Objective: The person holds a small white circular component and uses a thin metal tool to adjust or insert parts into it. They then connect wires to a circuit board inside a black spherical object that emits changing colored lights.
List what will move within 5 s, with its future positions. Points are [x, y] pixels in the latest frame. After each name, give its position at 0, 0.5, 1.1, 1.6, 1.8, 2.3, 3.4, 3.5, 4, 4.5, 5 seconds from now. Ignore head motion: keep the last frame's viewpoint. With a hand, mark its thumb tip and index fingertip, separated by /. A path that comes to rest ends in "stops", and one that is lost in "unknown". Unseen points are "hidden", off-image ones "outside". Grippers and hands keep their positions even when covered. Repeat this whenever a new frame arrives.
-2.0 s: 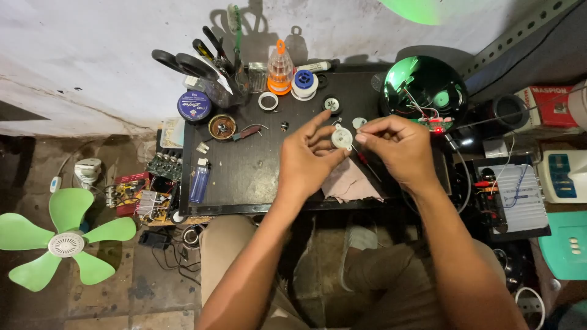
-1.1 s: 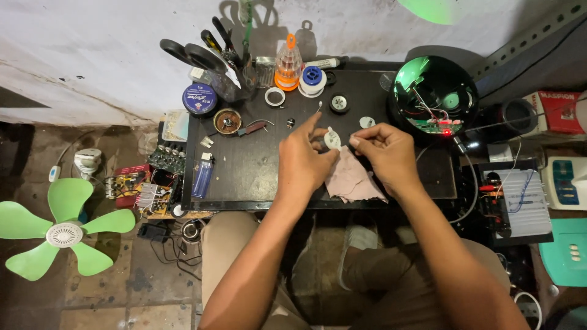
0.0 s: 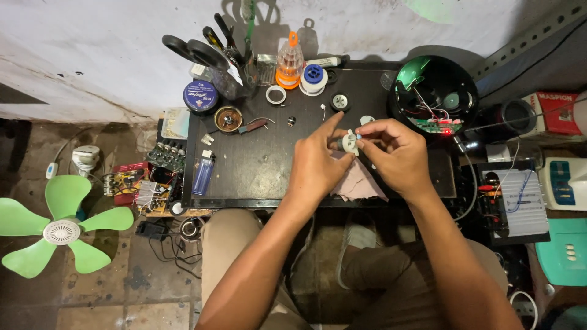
small white round gear motor: [349, 143] [352, 143] [351, 144] [352, 143] [352, 143] [352, 145] [358, 143] [359, 144] [361, 145] [358, 146] [366, 146]
left hand: [350, 157]/[342, 112] [351, 158]/[343, 113] [351, 156]/[342, 113] [353, 156]/[343, 112] [352, 156]/[343, 112] [353, 157]/[343, 113] [358, 157]/[345, 114] [360, 157]/[347, 115] [363, 160]/[348, 119] [361, 160]/[348, 116] [369, 161]/[355, 118]
right hand: [358, 141]/[361, 129] [355, 141]/[361, 126] [352, 141]/[359, 127] [354, 142]/[360, 129] [353, 142]/[359, 129] [353, 144]/[359, 131] [360, 136]/[364, 123] [364, 131]/[368, 120] [367, 138]/[368, 129] [365, 143]/[365, 136] [378, 132]/[374, 128]

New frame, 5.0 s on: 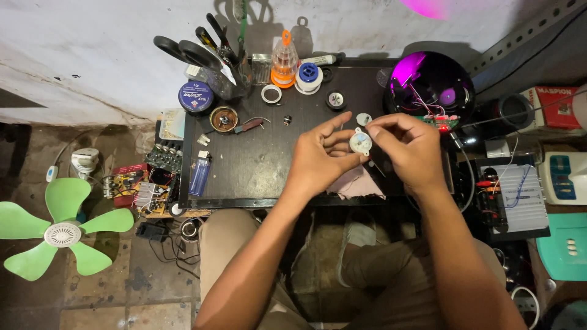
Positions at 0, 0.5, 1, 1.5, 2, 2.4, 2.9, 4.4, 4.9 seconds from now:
tiny pale blue gear: [360, 138] [361, 135] [360, 135] [361, 133] [361, 135] [361, 136] [363, 135] [373, 139] [370, 134]
left hand: [364, 159]/[349, 116] [366, 157]/[350, 115] [364, 157]/[351, 113] [362, 155]/[351, 112] [363, 157]/[352, 113] [362, 159]/[352, 113] [364, 157]/[354, 110] [371, 156]/[364, 112] [372, 147]/[361, 109]
right hand: [372, 129]/[369, 125] [371, 133]/[369, 126] [369, 136]/[367, 127] [369, 136]/[366, 128] [368, 140]/[367, 131] [368, 141]/[366, 134] [370, 136]/[367, 130] [380, 138]/[379, 130] [383, 134]/[379, 123]

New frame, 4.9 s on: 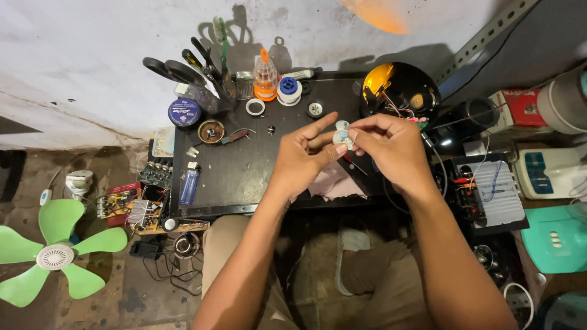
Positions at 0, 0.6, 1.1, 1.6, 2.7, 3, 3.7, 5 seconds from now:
small white round gear motor: [343, 140] [339, 144] [329, 137] [331, 139] [336, 143] [336, 143] [336, 144] [336, 149]
tiny pale blue gear: [343, 136] [338, 139] [329, 135] [330, 135] [334, 140] [334, 139] [334, 140] [334, 144]
left hand: [345, 147]/[334, 114] [342, 156]/[332, 117] [330, 146]/[319, 111] [332, 146]/[321, 112] [338, 157]/[326, 117] [339, 154]/[327, 116] [338, 156]/[326, 118] [339, 163]/[330, 120]
right hand: [354, 134]/[351, 125] [349, 138]/[345, 128] [356, 128]/[351, 124] [356, 141]/[338, 125] [354, 136]/[340, 129] [351, 137]/[339, 132] [351, 138]/[340, 134] [352, 145]/[338, 142]

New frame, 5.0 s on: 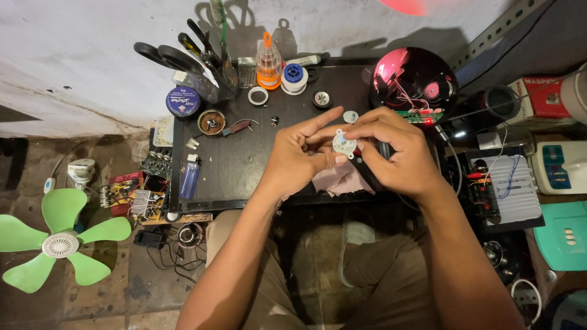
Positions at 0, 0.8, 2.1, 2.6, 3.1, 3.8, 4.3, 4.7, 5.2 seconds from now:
right hand: [361, 141]/[346, 137] [362, 139]/[345, 134] [358, 140]/[343, 133] [359, 138]/[344, 133] [356, 139]/[343, 132] [357, 138]/[344, 132] [357, 137]/[344, 133] [357, 136]/[344, 133] [349, 138]/[344, 135]

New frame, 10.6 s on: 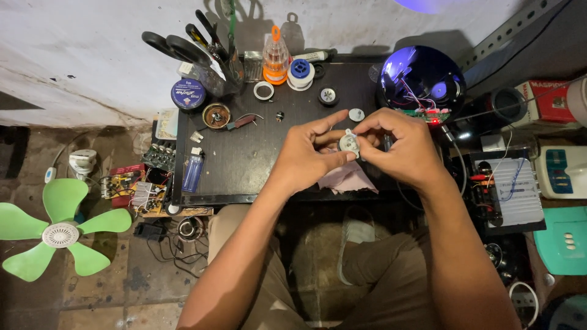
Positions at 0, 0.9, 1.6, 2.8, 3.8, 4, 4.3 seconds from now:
small white round gear motor: [349, 144] [348, 144] [346, 144] [330, 156] [334, 154] stops
tiny pale blue gear: [352, 138] [352, 138] [362, 126] [351, 140] [345, 143] stops
left hand: [355, 158]/[349, 113] [356, 157]/[350, 114] [352, 159]/[343, 114] [334, 169]/[325, 130] [339, 168]/[328, 126] [341, 166]/[329, 126] [344, 166]/[331, 125]
right hand: [356, 137]/[358, 134] [356, 137]/[357, 137] [366, 129]/[368, 126] [355, 140]/[354, 138] [350, 145]/[349, 141] [347, 147]/[346, 143] [345, 146]/[344, 144]

